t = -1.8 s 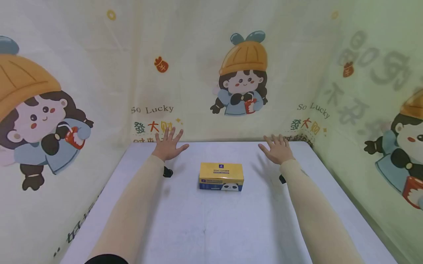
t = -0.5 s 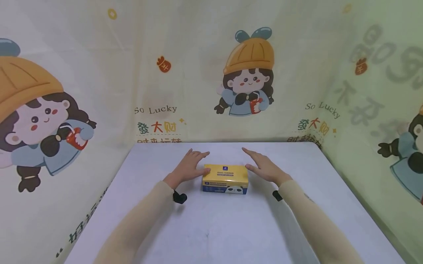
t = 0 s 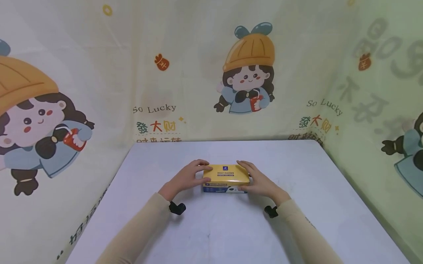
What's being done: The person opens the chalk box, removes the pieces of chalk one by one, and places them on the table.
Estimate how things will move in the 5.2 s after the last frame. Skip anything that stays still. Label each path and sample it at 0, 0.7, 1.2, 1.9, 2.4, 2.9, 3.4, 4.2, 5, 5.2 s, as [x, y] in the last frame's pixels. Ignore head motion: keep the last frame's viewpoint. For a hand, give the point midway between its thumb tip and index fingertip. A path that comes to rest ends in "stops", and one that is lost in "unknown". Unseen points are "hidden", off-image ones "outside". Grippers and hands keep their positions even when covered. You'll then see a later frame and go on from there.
left hand: [212, 176] [212, 178] [213, 178] [214, 175] [205, 158] [205, 157] [207, 166] [200, 161] [195, 173] [198, 174]
right hand: [237, 175] [240, 176] [241, 177] [241, 177] [240, 179] [240, 179] [240, 179] [248, 162] [253, 173] [252, 173]

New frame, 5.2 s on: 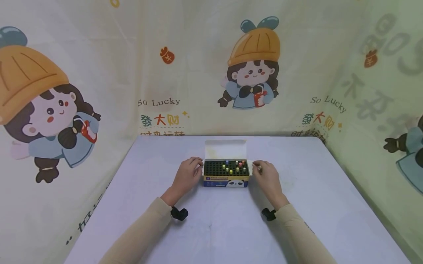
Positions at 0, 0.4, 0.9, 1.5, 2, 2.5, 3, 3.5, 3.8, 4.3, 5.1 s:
pale green chalk stick: [245, 171] [245, 171] [245, 171] [245, 171] [244, 170] [244, 169] [244, 168] [244, 167] [244, 165] [250, 162] [268, 163]
left hand: [201, 167] [212, 161] [218, 163] stops
right hand: [254, 167] [246, 172] [245, 172] [244, 172] [243, 172] [244, 169] [244, 167] [245, 164] [247, 161] [254, 152] [271, 157]

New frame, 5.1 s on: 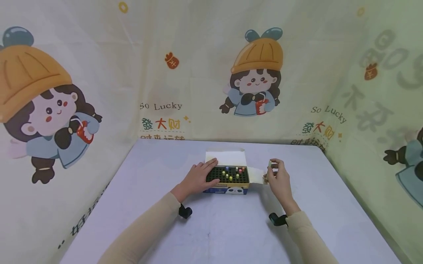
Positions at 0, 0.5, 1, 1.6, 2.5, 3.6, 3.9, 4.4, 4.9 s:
pale green chalk stick: [268, 170] [279, 180] [288, 182] [294, 185] [294, 184] [296, 188] stops
right hand: [272, 164] [282, 176] [292, 182] [299, 185] [298, 185] [267, 162] [260, 168] [245, 176] [238, 180]

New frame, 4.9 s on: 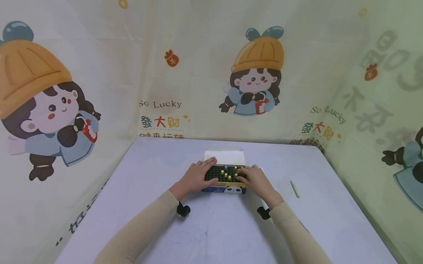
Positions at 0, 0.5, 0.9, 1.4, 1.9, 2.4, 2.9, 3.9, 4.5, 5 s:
yellow chalk stick: [236, 175] [236, 176] [236, 176] [236, 175] [237, 174] [238, 173] [238, 171] [249, 169] [256, 172] [261, 173]
right hand: [236, 179] [235, 178] [235, 179] [235, 177] [236, 175] [238, 172] [240, 167] [247, 160] [256, 162] [261, 164]

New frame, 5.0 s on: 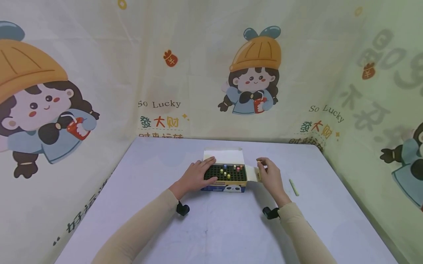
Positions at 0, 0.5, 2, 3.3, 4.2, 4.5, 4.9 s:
yellow chalk stick: [259, 172] [262, 173] [274, 177] [285, 181] [288, 182] stops
right hand: [259, 163] [263, 164] [275, 169] [287, 179] [289, 183] stops

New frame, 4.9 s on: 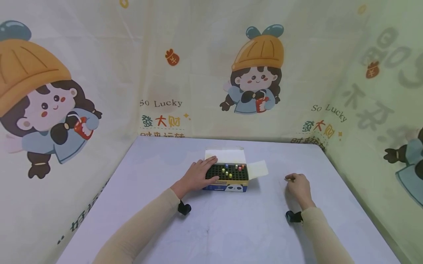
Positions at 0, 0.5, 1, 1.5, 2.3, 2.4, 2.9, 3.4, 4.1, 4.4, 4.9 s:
right hand: [291, 182] [285, 172] [273, 158] [257, 156] [235, 168] [234, 170] [231, 176] stops

